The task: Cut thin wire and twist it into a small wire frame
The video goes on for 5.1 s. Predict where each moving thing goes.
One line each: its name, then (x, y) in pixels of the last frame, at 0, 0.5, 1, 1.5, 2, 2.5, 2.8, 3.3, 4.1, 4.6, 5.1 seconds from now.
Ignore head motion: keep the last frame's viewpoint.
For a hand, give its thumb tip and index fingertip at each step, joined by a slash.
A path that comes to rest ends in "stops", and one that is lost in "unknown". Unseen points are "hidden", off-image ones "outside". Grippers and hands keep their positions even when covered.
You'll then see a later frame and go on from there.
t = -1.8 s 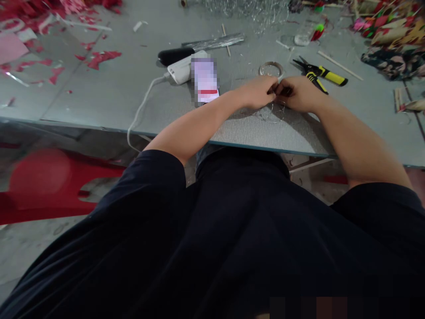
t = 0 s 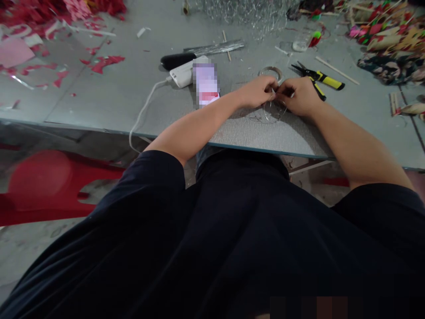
right hand: (273, 99)/(279, 99) (276, 98)/(279, 98) (276, 98)/(278, 98) (276, 99)/(277, 99) (273, 102)/(277, 101) (267, 104)/(277, 102) (268, 106)/(277, 104) (267, 108)/(276, 104) (266, 105)/(276, 105) (271, 106)/(274, 105) unknown

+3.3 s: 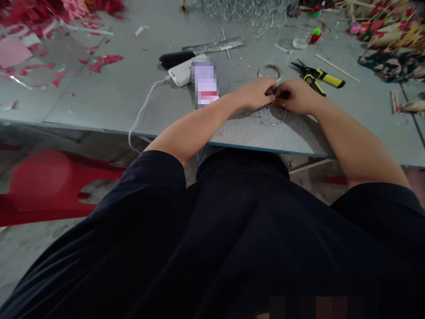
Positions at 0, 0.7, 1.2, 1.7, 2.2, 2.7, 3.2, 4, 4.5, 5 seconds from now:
thin silver wire frame: (272, 108) (272, 108) (272, 109) (272, 110) (272, 111) (272, 111) (271, 111) (272, 105) (272, 103) (271, 97)
left hand: (271, 100)/(272, 99) (273, 100)/(275, 100) (273, 102)/(277, 100) (274, 104)/(277, 102) (275, 104)/(277, 101) (274, 105)/(279, 101) (272, 102)/(273, 99) (281, 99)/(278, 94) (270, 95)/(274, 94) (274, 82)/(273, 90)

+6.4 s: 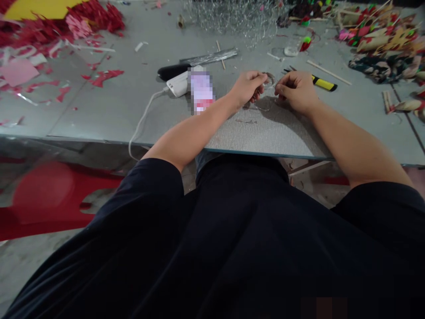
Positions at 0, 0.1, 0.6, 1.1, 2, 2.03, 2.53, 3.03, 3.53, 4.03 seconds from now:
left hand: (268, 73)/(268, 85) (266, 73)/(267, 85) (262, 74)/(264, 79) (264, 81)/(265, 82) (265, 74)/(267, 84) (266, 75)/(268, 84) (266, 81)/(273, 82) (270, 85)/(273, 89) (273, 87)/(275, 87) (267, 92)/(272, 89)
right hand: (276, 88)/(278, 92) (275, 88)/(278, 92) (285, 77)/(276, 87) (289, 69)/(279, 83) (272, 94)/(275, 83) (272, 93)/(275, 83) (271, 89)/(275, 86) (267, 92)/(273, 87) (263, 92)/(274, 88) (263, 93)/(268, 84)

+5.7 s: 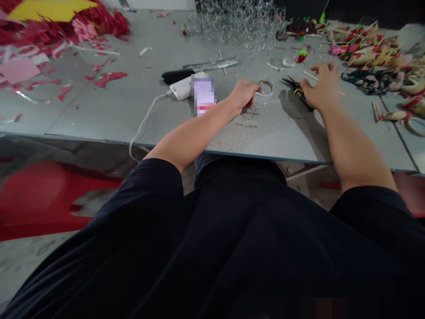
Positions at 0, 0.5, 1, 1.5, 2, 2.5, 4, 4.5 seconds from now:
thin silver wire frame: (260, 99) (260, 96) (261, 96) (260, 92) (260, 93) (260, 93) (255, 82) (256, 80)
yellow and black pliers: (301, 90) (299, 91) (299, 87) (288, 80) (283, 86) hidden (274, 93) (278, 91)
left hand: (260, 89)/(260, 92) (258, 86)/(260, 90) (260, 86)/(260, 89) (259, 79)/(258, 85) (257, 79)/(260, 83) (258, 76)/(259, 82) (253, 67)/(257, 75) (251, 65)/(257, 72)
right hand: (296, 81)/(308, 70) (287, 99)/(305, 88) (296, 93)/(308, 83) (302, 95)/(301, 71) (295, 99)/(294, 78) unknown

